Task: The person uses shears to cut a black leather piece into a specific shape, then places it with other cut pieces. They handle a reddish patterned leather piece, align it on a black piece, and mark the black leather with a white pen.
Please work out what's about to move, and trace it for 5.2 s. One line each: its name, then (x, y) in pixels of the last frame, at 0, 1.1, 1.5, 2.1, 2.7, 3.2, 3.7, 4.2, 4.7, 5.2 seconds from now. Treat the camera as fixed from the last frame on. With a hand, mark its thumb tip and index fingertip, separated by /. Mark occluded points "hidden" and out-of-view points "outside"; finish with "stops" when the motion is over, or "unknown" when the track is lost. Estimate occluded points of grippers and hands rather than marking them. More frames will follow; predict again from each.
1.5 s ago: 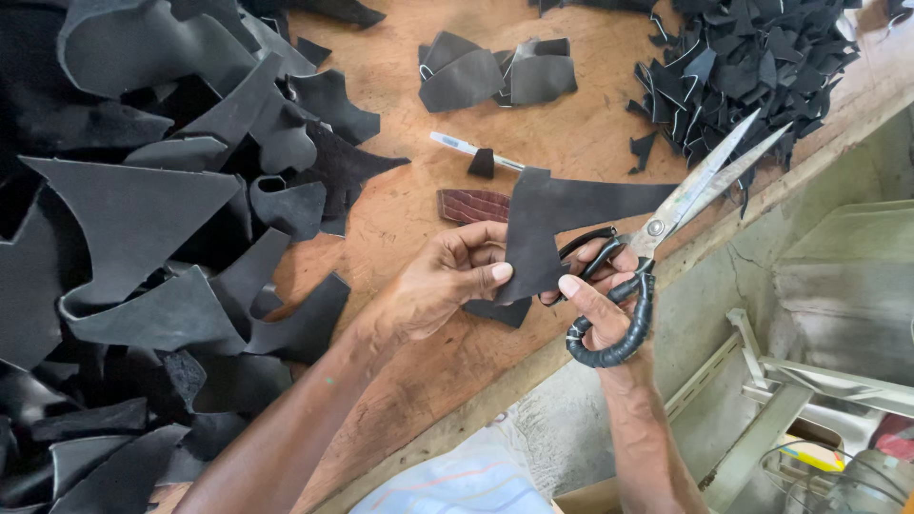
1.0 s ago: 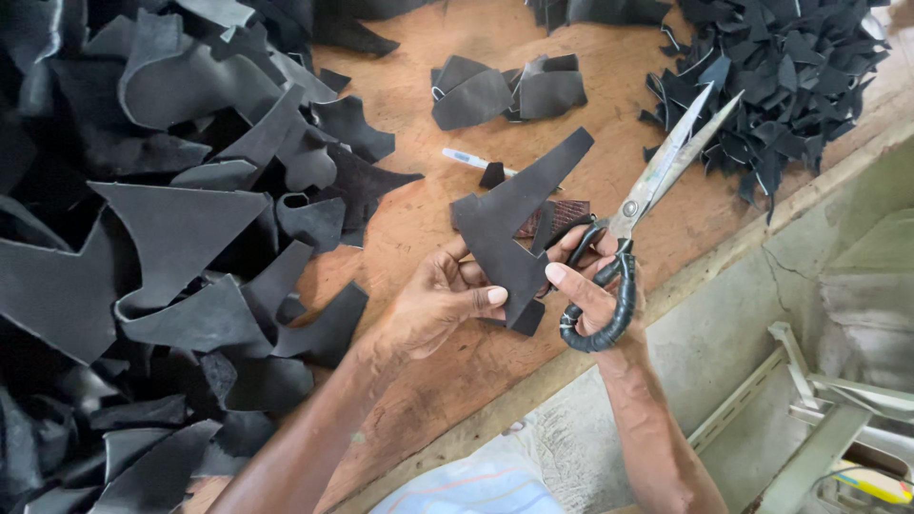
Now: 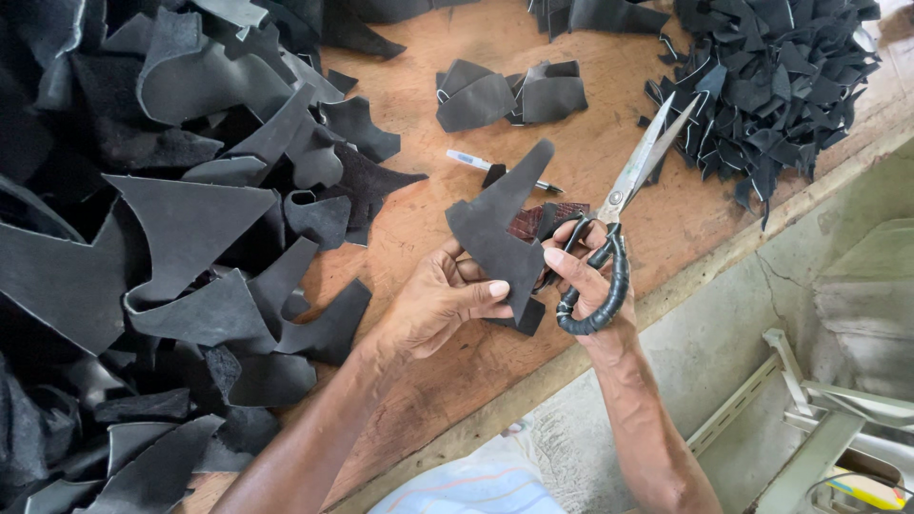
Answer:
large shears with black wrapped handles: (615, 198) (622, 196) (638, 231) (560, 272) (690, 226) (667, 218) (644, 222) (643, 216) (644, 218) (635, 216)
L-shaped black leather piece: (494, 226) (495, 221) (476, 203) (406, 212) (418, 217) (414, 219) (411, 216) stops
small rectangular black leather piece: (526, 317) (526, 317) (526, 317) (519, 303) (555, 294) (528, 281) (518, 281) stops
left hand: (500, 287)/(505, 237) (490, 263)/(503, 232) (467, 246)/(485, 223) (432, 242)/(449, 215) (442, 265)/(471, 243) (442, 272)/(456, 218) (442, 274)/(452, 221) (446, 274)/(460, 221) (449, 275)/(461, 223) (454, 281)/(460, 224)
right hand: (555, 257)/(563, 237) (555, 254)/(566, 230) (560, 288)/(579, 261) (534, 327)/(568, 289) (596, 288)/(629, 258) (574, 278)/(614, 240) (563, 278)/(601, 238) stops

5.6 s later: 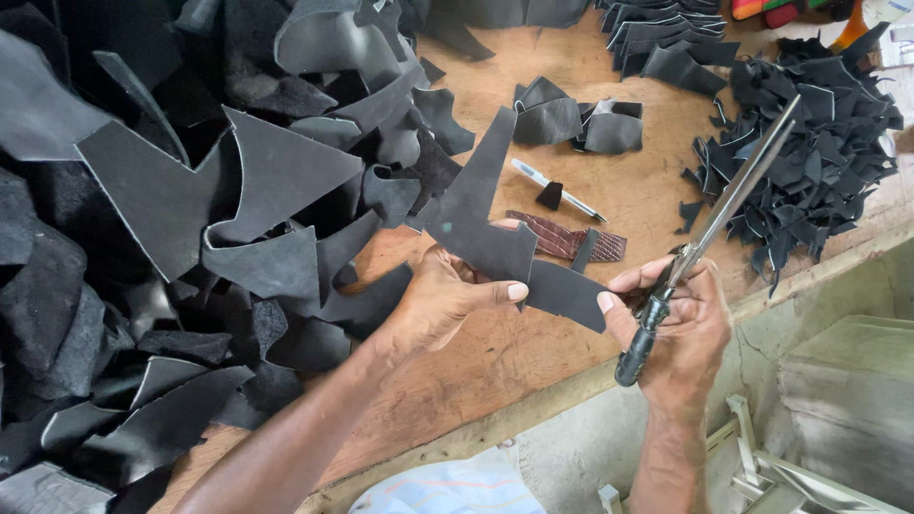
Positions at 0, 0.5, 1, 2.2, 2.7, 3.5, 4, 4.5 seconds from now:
large shears with black wrapped handles: (685, 257) (773, 268) (810, 297) (774, 295) (731, 284) (606, 290) (522, 290) (594, 276)
L-shaped black leather piece: (470, 218) (531, 229) (573, 255) (571, 234) (608, 218) (485, 233) (413, 268) (491, 242)
small rectangular black leather piece: (567, 294) (630, 314) (671, 343) (651, 336) (619, 332) (507, 363) (453, 393) (517, 361)
left hand: (521, 289)/(518, 230) (580, 303)/(573, 249) (620, 327)/(616, 309) (617, 324)/(611, 301) (598, 296)/(619, 245) (482, 334)/(505, 272) (421, 363)/(436, 292) (489, 328)/(508, 278)
right hand: (606, 298)/(649, 272) (663, 313)/(715, 287) (696, 336)/(748, 311) (676, 332)/(724, 307) (640, 331)/(678, 306) (531, 365)/(559, 327) (468, 382)/(486, 344) (531, 345)/(555, 312)

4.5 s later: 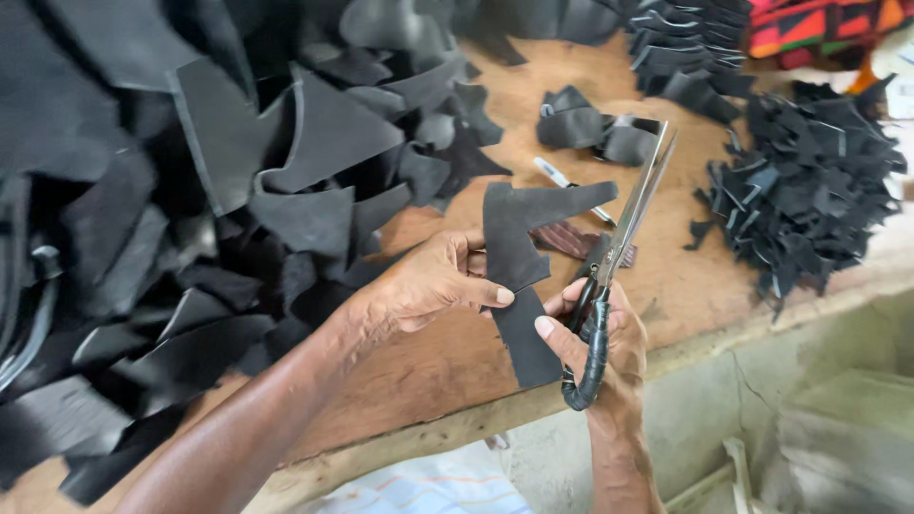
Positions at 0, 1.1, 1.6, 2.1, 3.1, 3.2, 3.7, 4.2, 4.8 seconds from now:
large shears with black wrapped handles: (610, 261) (648, 265) (645, 261) (641, 258) (637, 253) (635, 254) (633, 250) stops
L-shaped black leather piece: (514, 221) (559, 223) (554, 221) (550, 219) (544, 215) (543, 215) (540, 216) stops
small rectangular black leather piece: (528, 338) (571, 332) stops
left hand: (506, 301)/(527, 259) (548, 297)/(567, 266) (545, 297)/(562, 264) (550, 292)/(566, 259) (543, 263)/(552, 270) (544, 267)/(554, 270) (544, 268)/(555, 269) (543, 287)/(556, 268) (543, 290)/(553, 273)
right hand: (543, 324)/(569, 294) (582, 320)/(607, 295) (580, 316)/(604, 292) (578, 316)/(602, 292) (579, 308)/(605, 284) stops

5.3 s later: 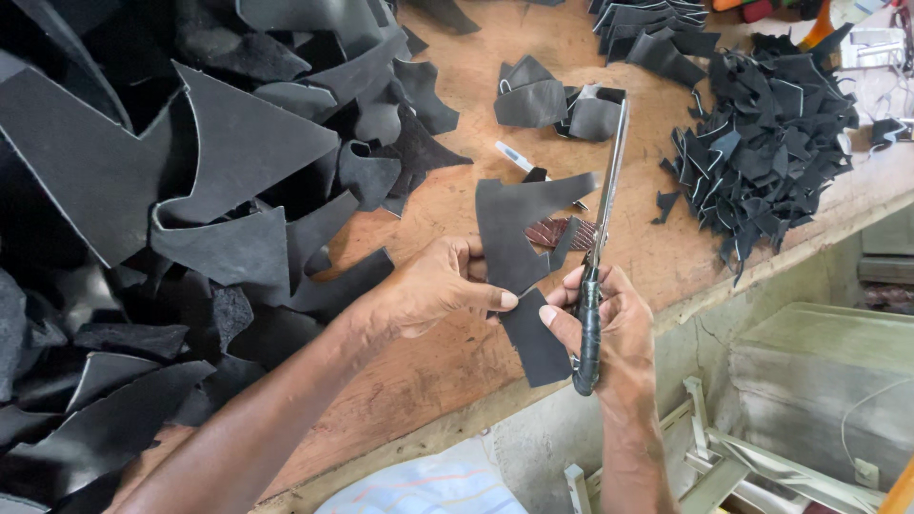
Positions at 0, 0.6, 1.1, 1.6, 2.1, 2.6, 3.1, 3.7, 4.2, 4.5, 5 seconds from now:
large shears with black wrapped handles: (597, 244) (634, 256) (571, 357) (549, 327) (546, 324) (544, 321) (541, 319) stops
L-shaped black leather piece: (507, 216) (508, 196) (523, 205) (521, 207) (520, 206) (521, 203) (519, 202) (524, 202) stops
small rectangular black leather piece: (537, 340) (509, 308) stops
left hand: (512, 301)/(524, 271) (507, 272)/(517, 248) (509, 271)/(516, 250) (509, 275)/(514, 254) (510, 272)/(514, 251) (508, 257)/(511, 248) (507, 256)/(510, 247) (507, 258)/(508, 251) (507, 258)/(511, 250) (508, 260)/(509, 253) (507, 264)/(502, 253)
right hand: (545, 311)/(570, 282) (578, 296)/(598, 283) (558, 424)/(555, 402) (539, 399)/(538, 369) (537, 391)/(540, 368) (536, 386)/(537, 367) (533, 380)/(533, 360) (533, 383)/(543, 366) (529, 385)/(532, 358) (534, 387)/(544, 370) (528, 388)/(532, 366)

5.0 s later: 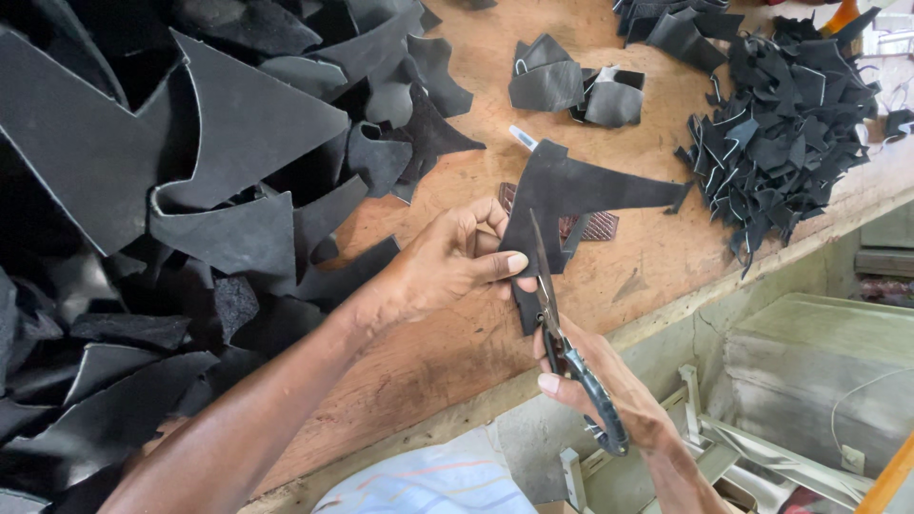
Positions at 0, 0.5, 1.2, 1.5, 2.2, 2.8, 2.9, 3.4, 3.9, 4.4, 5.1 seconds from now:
L-shaped black leather piece: (546, 193) (557, 199) (542, 177) (537, 179) (532, 177) (527, 184) (527, 184) (527, 182) (522, 194) stops
left hand: (522, 256)/(517, 244) (525, 262)/(520, 250) (532, 250)/(548, 236) (532, 247)/(546, 226) (521, 244)/(535, 241) (518, 244)/(530, 245) (521, 245)/(529, 247) (518, 245)/(530, 246) (518, 232)/(530, 227) (522, 236)/(535, 236) (518, 237)/(530, 238)
right hand: (541, 383)/(543, 359) (537, 382)/(539, 350) (529, 371)/(522, 341) (530, 368)/(522, 344) (523, 359)/(521, 345) (523, 359)/(519, 352) (523, 360)/(519, 351) (528, 361)/(521, 358) (526, 377)/(522, 375) stops

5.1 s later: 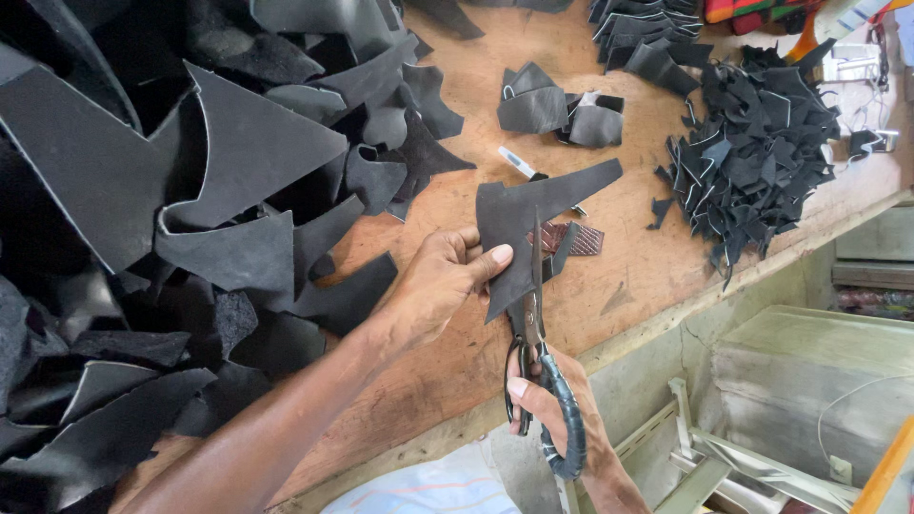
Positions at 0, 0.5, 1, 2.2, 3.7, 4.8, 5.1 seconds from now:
large shears with black wrapped handles: (536, 323) (535, 325) (535, 325) (533, 329) (535, 320) (535, 304) (535, 305)
L-shaped black leather piece: (510, 217) (511, 218) (512, 219) (515, 220) (520, 236) stops
left hand: (509, 253)/(520, 254) (511, 253)/(522, 253) (510, 257)/(521, 252) (505, 249)/(500, 226) (507, 265)/(508, 227) stops
right hand: (517, 383)/(514, 383) (516, 386)/(515, 386) (516, 386)/(516, 391) (513, 392)/(518, 397) (513, 375)/(518, 383) (515, 362)/(518, 366) (517, 364)/(519, 367)

